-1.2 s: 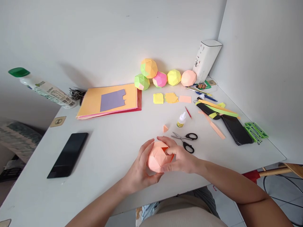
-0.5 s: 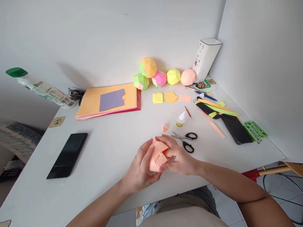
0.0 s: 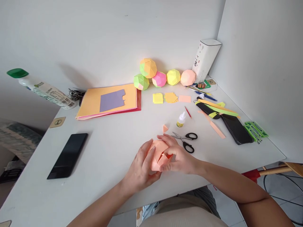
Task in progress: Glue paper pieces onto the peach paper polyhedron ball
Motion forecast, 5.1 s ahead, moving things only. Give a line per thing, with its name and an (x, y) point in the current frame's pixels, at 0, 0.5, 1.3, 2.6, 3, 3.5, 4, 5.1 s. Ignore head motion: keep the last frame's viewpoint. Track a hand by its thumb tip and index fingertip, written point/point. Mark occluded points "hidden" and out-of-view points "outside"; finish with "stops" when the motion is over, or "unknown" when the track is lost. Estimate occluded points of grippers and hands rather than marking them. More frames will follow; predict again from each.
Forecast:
left hand: (158, 164)/(156, 147) (157, 162)/(156, 150) (158, 161)/(154, 148) (156, 161)/(156, 145) (157, 161)/(156, 147) (160, 161)/(157, 147) (160, 162)/(157, 148) (154, 169)/(158, 172)
right hand: (157, 172)/(162, 166) (158, 173)/(160, 165) (156, 169)/(164, 168) (156, 165)/(165, 166) (156, 167)/(164, 168) (157, 165)/(163, 166) (157, 164)/(165, 166) (158, 171)/(159, 170)

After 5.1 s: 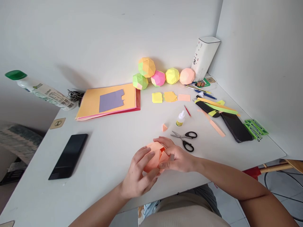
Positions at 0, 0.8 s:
left hand: (154, 169)/(158, 171) (155, 171)/(159, 164)
right hand: (158, 170)/(159, 169) (162, 182)/(159, 168)

